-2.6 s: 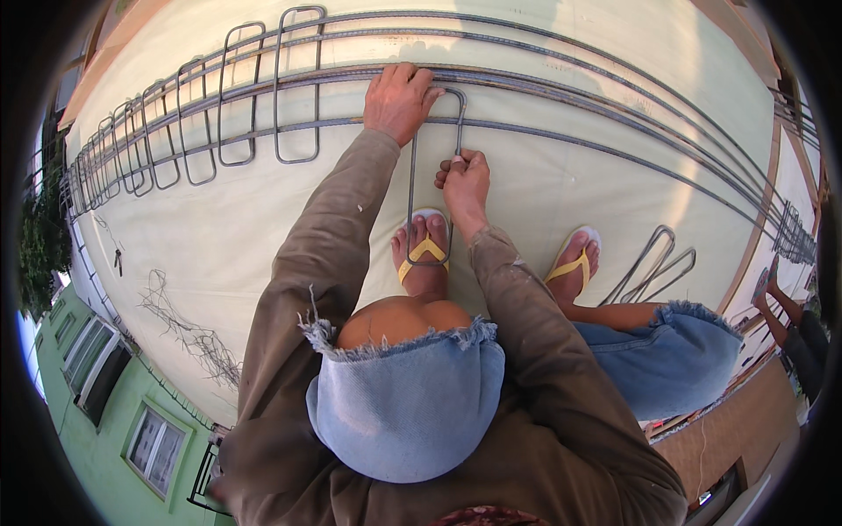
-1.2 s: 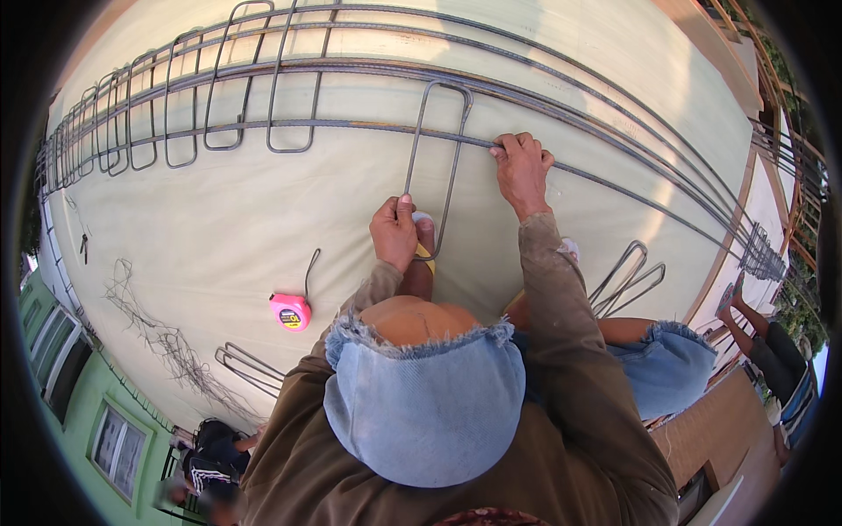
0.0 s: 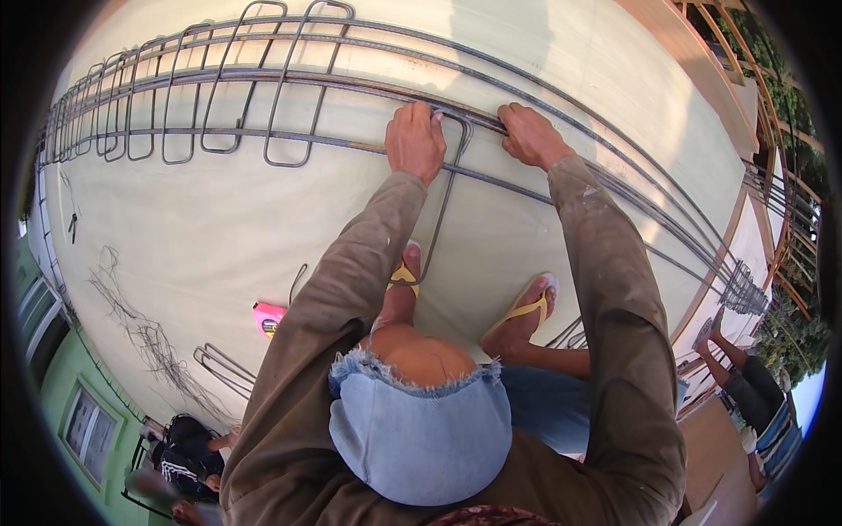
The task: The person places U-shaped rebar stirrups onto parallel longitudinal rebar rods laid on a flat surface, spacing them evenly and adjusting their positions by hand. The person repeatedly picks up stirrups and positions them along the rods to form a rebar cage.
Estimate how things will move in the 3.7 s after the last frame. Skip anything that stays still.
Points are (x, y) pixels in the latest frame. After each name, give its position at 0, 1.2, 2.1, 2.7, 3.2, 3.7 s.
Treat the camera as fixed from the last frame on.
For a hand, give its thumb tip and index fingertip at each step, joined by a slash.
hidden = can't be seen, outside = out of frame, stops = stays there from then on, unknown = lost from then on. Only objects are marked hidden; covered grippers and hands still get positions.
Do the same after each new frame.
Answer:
rectangular rebar stirrup: (434, 197) (440, 163) (435, 160) (434, 152) (434, 138) (426, 136)
bundle of long rebar rods: (480, 117) (482, 121) (487, 119) (490, 113) (492, 98) (494, 102)
left hand: (441, 115)/(428, 119) (449, 81)/(440, 84) (454, 77)/(449, 72) (455, 70)/(450, 68) (468, 61)/(461, 59) (461, 70)/(479, 59)
right hand: (511, 134)/(509, 124) (511, 133)/(504, 127) (505, 103)/(510, 101) (525, 78)/(527, 69) (500, 117)/(523, 99) (500, 129)/(520, 101)

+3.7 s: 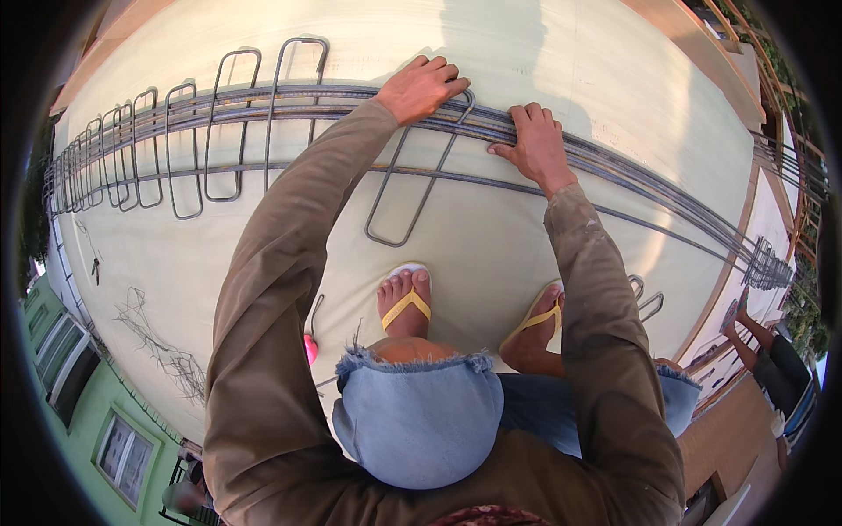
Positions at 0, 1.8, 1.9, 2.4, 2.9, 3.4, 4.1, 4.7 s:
rectangular rebar stirrup: (421, 167) (427, 160) (429, 160) (434, 154) (433, 136) (433, 135) (451, 126) (450, 125)
bundle of long rebar rods: (484, 122) (472, 117) (472, 117) (458, 106) (466, 120) (472, 112) stops
single long rebar rod: (474, 180) (474, 180) (474, 180) (474, 180) (474, 180) (474, 180) (455, 188) (463, 190)
left hand: (446, 94)/(463, 80) (392, 226)/(399, 238) (400, 229)/(403, 241) (401, 132)/(410, 69) (403, 126)/(398, 102) (353, 127)/(338, 105) (438, 181)/(431, 205) (440, 157)/(433, 183)
right hand: (494, 148)/(512, 117) (453, 79)/(454, 76) (453, 77)/(455, 76) (459, 74)/(463, 72) (465, 61)/(473, 65) (470, 57)/(476, 58) (469, 58)/(469, 54) (481, 134)/(507, 107)

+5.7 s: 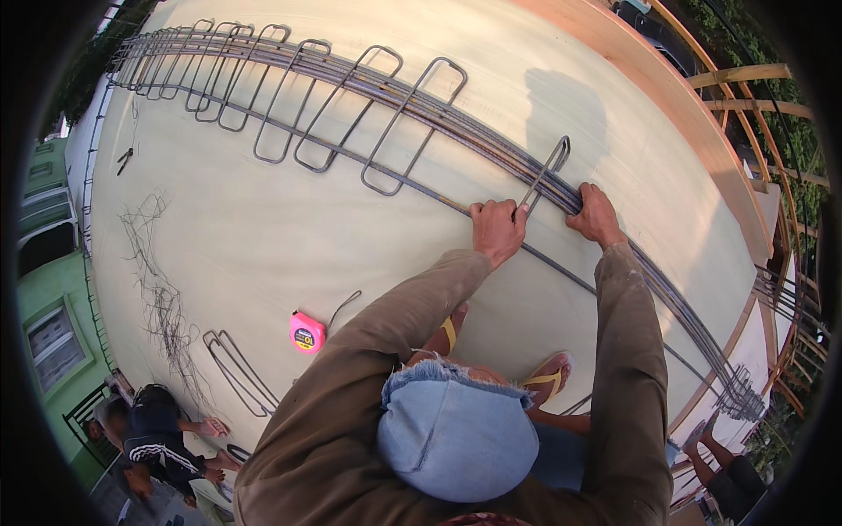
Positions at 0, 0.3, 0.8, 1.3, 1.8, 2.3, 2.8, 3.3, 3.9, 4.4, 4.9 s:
rectangular rebar stirrup: (538, 192) (526, 199) (532, 199) (546, 193) (542, 190) (547, 191) (546, 189) (501, 158) stops
bundle of long rebar rods: (537, 175) (540, 178) (554, 184) (560, 191) (556, 189) (557, 161) (563, 175) (541, 182) (567, 197) stops
single long rebar rod: (524, 245) (521, 245) (522, 250) (528, 251) (528, 254) (527, 206) (524, 217) (526, 246) stops
left hand: (525, 207)/(514, 223) (515, 201)/(505, 217) (524, 205)/(512, 224) (533, 215)/(529, 223) (533, 209)/(524, 224) (549, 207)/(546, 212) (544, 208)/(542, 217) (496, 155)/(490, 171) (476, 148)/(460, 172) (454, 127)/(432, 127) (622, 259)/(619, 245)
right hand: (573, 216)/(581, 195) (574, 217)/(579, 199) (570, 214)/(582, 188) (543, 181)/(528, 187) (584, 191)/(597, 176) (584, 219)/(591, 185) (585, 214)/(591, 201) (577, 220)/(582, 203) (689, 265)/(701, 231) (594, 425)/(595, 427) (581, 413)/(577, 414)

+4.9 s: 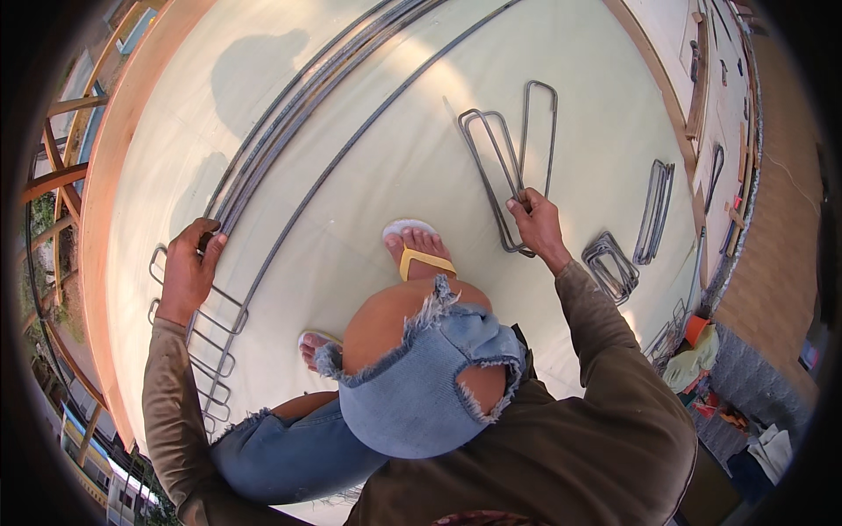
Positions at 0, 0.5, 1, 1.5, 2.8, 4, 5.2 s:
rectangular rebar stirrup: (501, 181) (430, 102) (282, 88) (255, 118) (174, 112) (137, 114) (160, 167)
left hand: (222, 233)/(217, 227) (463, 181)/(432, 159) (263, 148)/(286, 172) (239, 183)/(254, 192) (241, 165)/(237, 169) (202, 159)/(198, 169) (193, 200)/(197, 199)
right hand: (512, 201)/(515, 203) (449, 116)/(441, 110) (386, 56)/(403, 26) (289, 126)/(295, 108) (208, 134)/(201, 125) (150, 126)/(149, 114) (150, 142)/(156, 141)

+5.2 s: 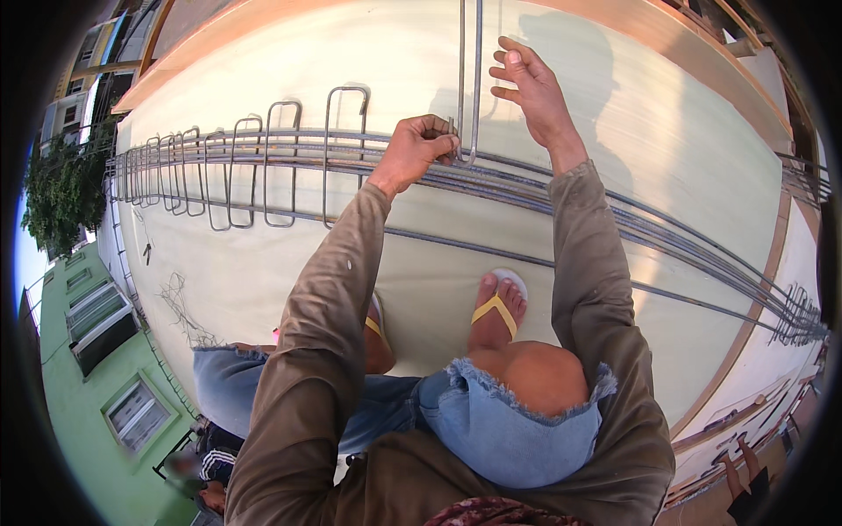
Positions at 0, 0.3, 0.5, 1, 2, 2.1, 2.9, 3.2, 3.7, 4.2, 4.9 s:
rectangular rebar stirrup: (468, 72) (502, 98) (533, 101) (524, 127) (492, 148) (491, 148) (502, 156) (501, 154) (486, 151) (484, 147) (495, 70)
left hand: (454, 138)/(455, 139) (489, 156)/(491, 165) (502, 152)/(507, 162) (487, 142)/(491, 155) (447, 125)/(451, 149) (447, 125)/(453, 147) (437, 139)/(448, 152) (434, 148)/(442, 169) (446, 157)/(458, 174) (453, 177)/(463, 191) (424, 187)/(430, 138)
right hand: (501, 58)/(494, 54) (493, 114)/(497, 108) (530, 121)/(534, 113) (537, 142)/(534, 136) (460, 194)/(467, 195) (462, 193)/(469, 193) (484, 196)/(493, 200) (505, 202)/(510, 206) (483, 215)/(493, 200) (508, 160)/(508, 154) (511, 94)/(509, 83)

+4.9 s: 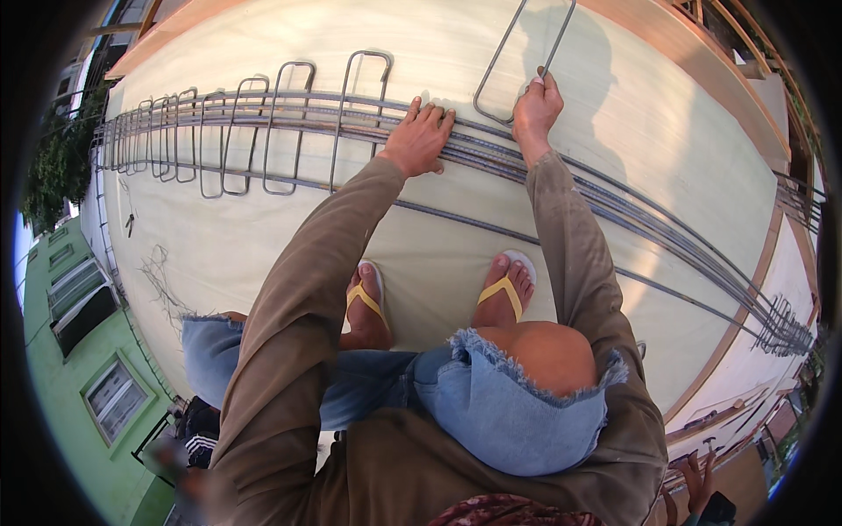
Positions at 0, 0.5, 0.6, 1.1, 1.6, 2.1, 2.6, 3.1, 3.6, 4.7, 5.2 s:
rectangular rebar stirrup: (524, 55) (501, 74) (505, 75) (505, 84) (507, 93) (511, 89) (509, 95) (504, 96) (501, 103) (491, 129) (495, 130)
left hand: (439, 162)/(450, 113) (432, 154)/(441, 126) (432, 153)/(440, 126) (431, 149)/(440, 130) (429, 149)/(440, 131) (431, 147)/(441, 131) (429, 144)/(437, 136) (428, 143)/(435, 135) (428, 145)/(437, 140) (430, 136)/(431, 113) (412, 206)/(411, 201)
right hand: (537, 80)/(535, 70) (519, 98)/(516, 95) (519, 99)/(520, 98) (514, 106)/(516, 110) (510, 127)/(523, 128) (512, 130)/(523, 131) (514, 132)/(526, 128) (509, 137)/(526, 134) (517, 33)/(526, 21) (505, 57)/(522, 48) (507, 58)/(521, 48)

